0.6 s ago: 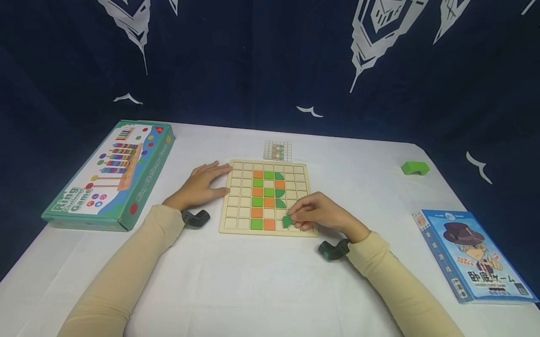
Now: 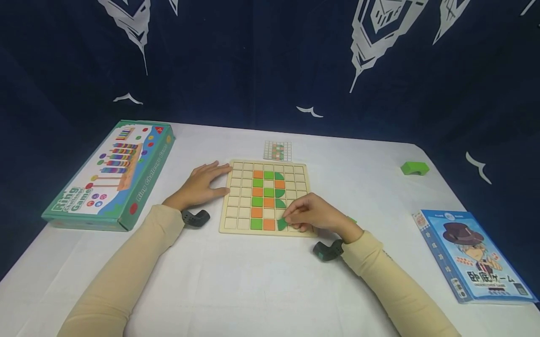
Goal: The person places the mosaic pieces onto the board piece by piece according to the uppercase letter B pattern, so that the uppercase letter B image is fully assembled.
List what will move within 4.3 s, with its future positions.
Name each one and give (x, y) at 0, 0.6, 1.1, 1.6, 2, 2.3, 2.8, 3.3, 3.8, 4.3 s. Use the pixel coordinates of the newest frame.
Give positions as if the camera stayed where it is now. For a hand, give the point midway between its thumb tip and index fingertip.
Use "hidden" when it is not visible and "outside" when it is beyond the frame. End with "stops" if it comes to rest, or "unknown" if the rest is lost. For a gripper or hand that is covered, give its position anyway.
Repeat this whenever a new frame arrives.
right hand: (291, 221) (291, 224) (296, 217) (332, 206) (349, 206) (356, 214) (360, 223) (358, 223) (358, 222) (355, 217)

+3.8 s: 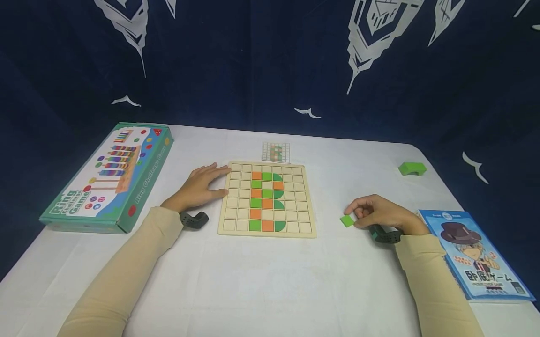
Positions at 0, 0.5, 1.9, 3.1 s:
light green square tile: (347, 221) (342, 214) (305, 204) (280, 214)
right hand: (356, 222) (353, 218) (316, 207) (290, 217)

